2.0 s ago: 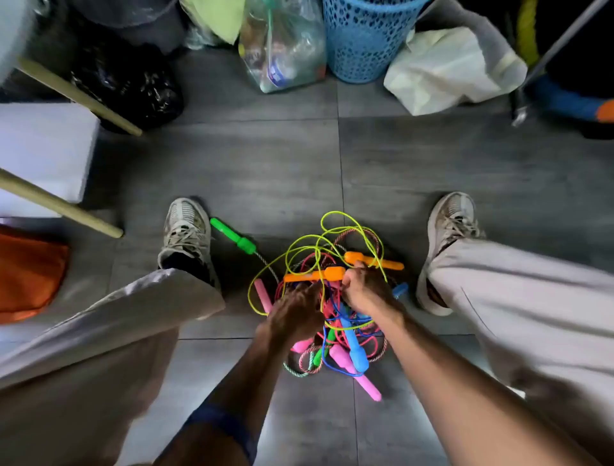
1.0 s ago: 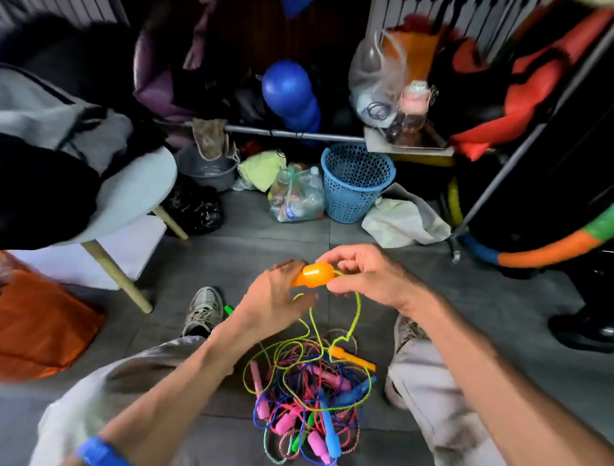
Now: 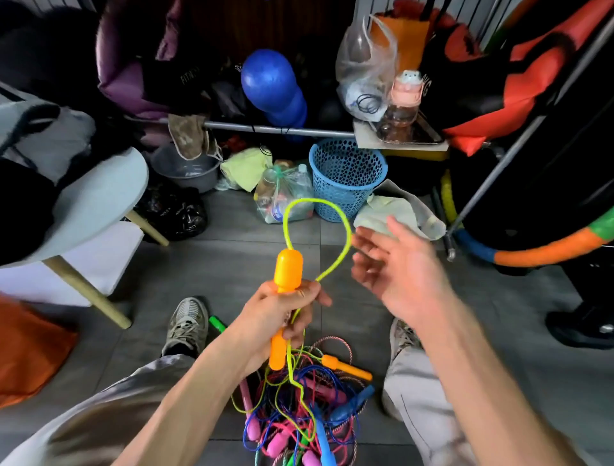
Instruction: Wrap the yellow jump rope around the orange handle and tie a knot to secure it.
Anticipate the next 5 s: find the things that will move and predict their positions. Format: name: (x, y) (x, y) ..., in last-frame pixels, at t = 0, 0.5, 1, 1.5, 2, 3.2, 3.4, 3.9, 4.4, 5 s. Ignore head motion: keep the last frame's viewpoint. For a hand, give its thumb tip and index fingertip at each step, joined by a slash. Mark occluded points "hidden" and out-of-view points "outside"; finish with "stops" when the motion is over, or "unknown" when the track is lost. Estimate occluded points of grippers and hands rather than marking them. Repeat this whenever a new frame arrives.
left hand: (325, 288)/(326, 307) (319, 291)/(326, 308) (315, 281)/(328, 298) (316, 279)/(319, 300) (323, 283)/(329, 302) (317, 284)/(321, 309) (315, 278)/(322, 301) (317, 283)/(322, 308) (325, 286)/(327, 311) (324, 284)/(323, 320)
right hand: (376, 220)/(350, 233) (363, 233)/(356, 239) (332, 260)/(320, 258) (321, 278)/(297, 273) (353, 253)/(340, 254) (402, 226)/(385, 228) (330, 259)/(313, 287) (380, 233)/(357, 239) (386, 235)/(376, 232) (323, 265)/(316, 269)

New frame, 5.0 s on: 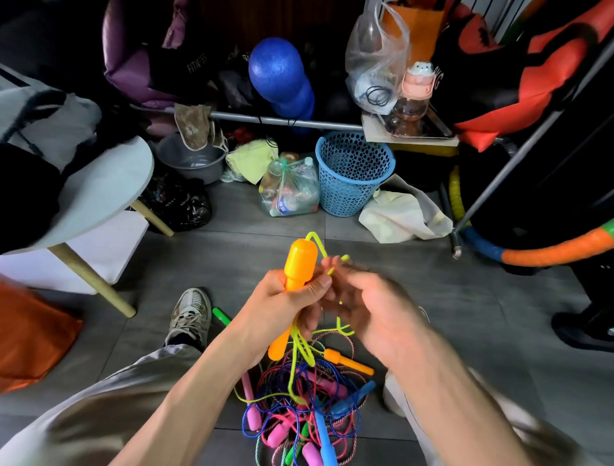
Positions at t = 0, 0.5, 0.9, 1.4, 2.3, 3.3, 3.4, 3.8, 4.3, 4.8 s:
left hand: (329, 278)/(328, 315) (336, 282)/(331, 307) (327, 287)/(329, 311) (329, 283)/(332, 308) (332, 287)/(333, 310) (327, 279)/(331, 302) stops
right hand: (328, 259)/(322, 263) (355, 248)/(336, 254) (425, 220)/(410, 218) (337, 252)/(326, 254) (421, 219)/(410, 215) (339, 253)/(320, 263) (327, 260)/(315, 265) (402, 218)/(381, 222) (402, 219)/(387, 224) (353, 236)/(343, 241)

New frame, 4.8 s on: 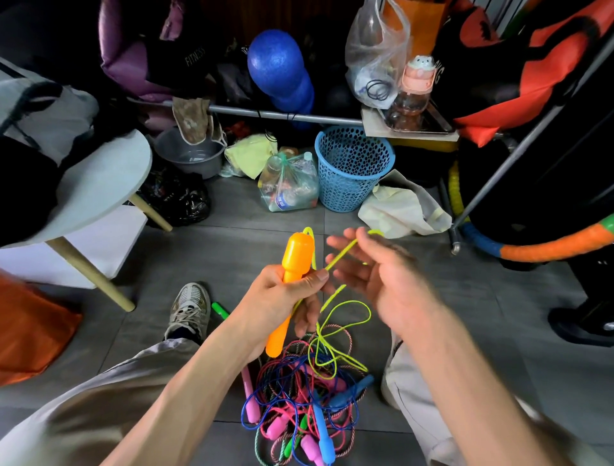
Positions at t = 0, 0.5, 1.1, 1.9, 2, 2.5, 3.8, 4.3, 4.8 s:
yellow jump rope with orange handles: (295, 268) (294, 267) (306, 281) (316, 285) (314, 284) (323, 262) (313, 260) (293, 246) (315, 291)
left hand: (328, 272)/(331, 297) (327, 270)/(328, 300) (341, 294)/(348, 298) (341, 299)/(334, 261) (339, 298)/(326, 249) (335, 290)/(315, 256) (324, 281)/(332, 294) (305, 262)/(314, 272) (307, 305)/(301, 310)
right hand: (352, 230)/(342, 235) (338, 245)/(318, 254) (389, 215)/(374, 220) (318, 255)/(316, 274) (316, 258)/(311, 280) (341, 236)/(322, 248) (374, 248)/(365, 225) (328, 267)/(314, 263) (329, 297)/(333, 306)

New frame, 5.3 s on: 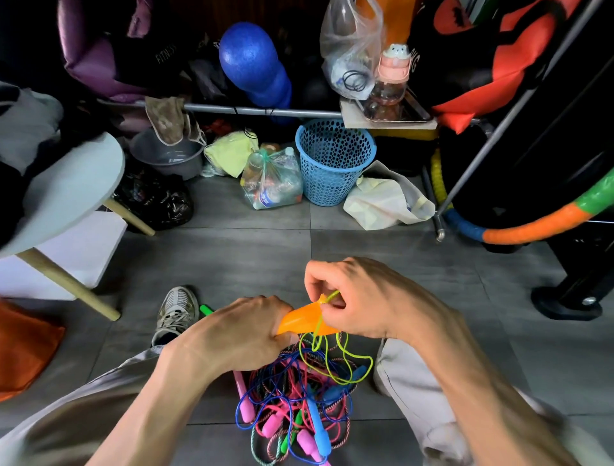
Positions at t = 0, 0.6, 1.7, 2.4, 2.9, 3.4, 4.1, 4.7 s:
yellow jump rope with orange handles: (307, 318) (332, 320) (294, 251) (276, 253) (302, 294) (315, 312) (290, 252) (276, 256)
left hand: (300, 328)/(282, 332) (320, 346)/(292, 349) (294, 282)/(302, 251) (279, 274)/(279, 255) (303, 309)/(312, 273) (308, 329)/(330, 293) (286, 280)/(290, 275) (273, 276)/(258, 292)
right hand: (328, 303)/(319, 294) (324, 280)/(328, 271) (339, 215)/(333, 231) (292, 285)/(296, 294) (321, 292)/(308, 293) (324, 294)/(314, 288) (307, 259)/(299, 279) (294, 288)/(307, 296)

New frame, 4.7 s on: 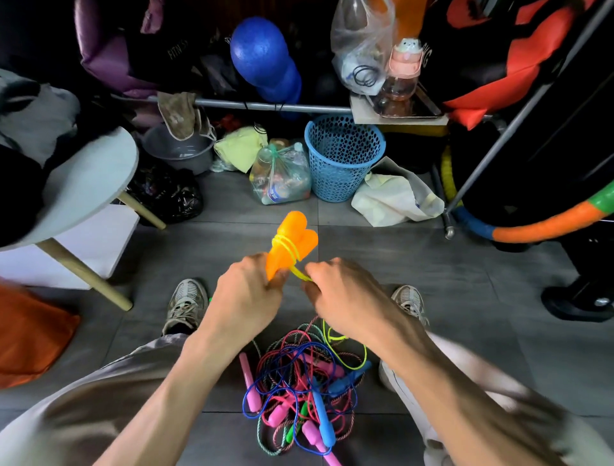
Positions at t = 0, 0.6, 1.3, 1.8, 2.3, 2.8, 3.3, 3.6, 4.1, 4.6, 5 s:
yellow jump rope with orange handles: (286, 248) (336, 328) (276, 239) (324, 315) (321, 269) (292, 251) (318, 315) (337, 325) (340, 327) (304, 257) (302, 266)
left hand: (282, 268)/(267, 283) (321, 346)/(302, 347) (279, 258)/(262, 276) (306, 323)/(307, 316) (322, 297)/(303, 311) (286, 268)/(270, 267) (302, 332)/(304, 321) (313, 336)/(313, 328) (331, 337)/(319, 325) (298, 274)/(286, 273) (292, 288)/(282, 282)
right hand: (303, 280)/(315, 288) (329, 302)/(335, 288) (304, 275)/(313, 291) (330, 310)/(330, 298) (327, 256)/(339, 272) (307, 282)/(305, 293) (330, 315)/(314, 302) (338, 298)/(312, 288) (328, 298)/(322, 301) (311, 258)/(325, 266) (284, 252)/(300, 273)

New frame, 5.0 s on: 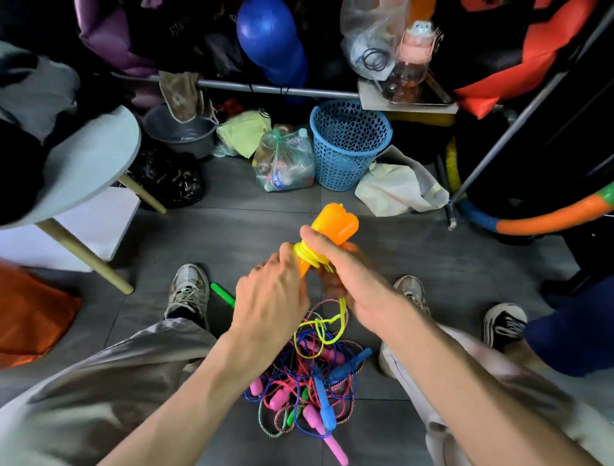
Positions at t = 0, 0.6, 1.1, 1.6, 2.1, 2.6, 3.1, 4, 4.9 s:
yellow jump rope with orange handles: (313, 250) (341, 240) (303, 219) (320, 264) (351, 321) (340, 317) (357, 316) (311, 229) (327, 312)
left hand: (302, 272)/(292, 266) (335, 262)/(349, 289) (305, 241)/(305, 265) (316, 284)/(301, 284) (331, 322)/(326, 315) (322, 320)/(305, 325) (334, 332)/(321, 323) (295, 258)/(284, 259) (286, 315)/(313, 285)
right hand: (296, 235)/(311, 257) (358, 230)/(319, 232) (320, 208)/(309, 255) (323, 274)/(326, 274) (322, 319)/(341, 291) (338, 304)/(340, 300) (331, 287)/(329, 287) (298, 255)/(303, 260) (332, 344)/(352, 318)

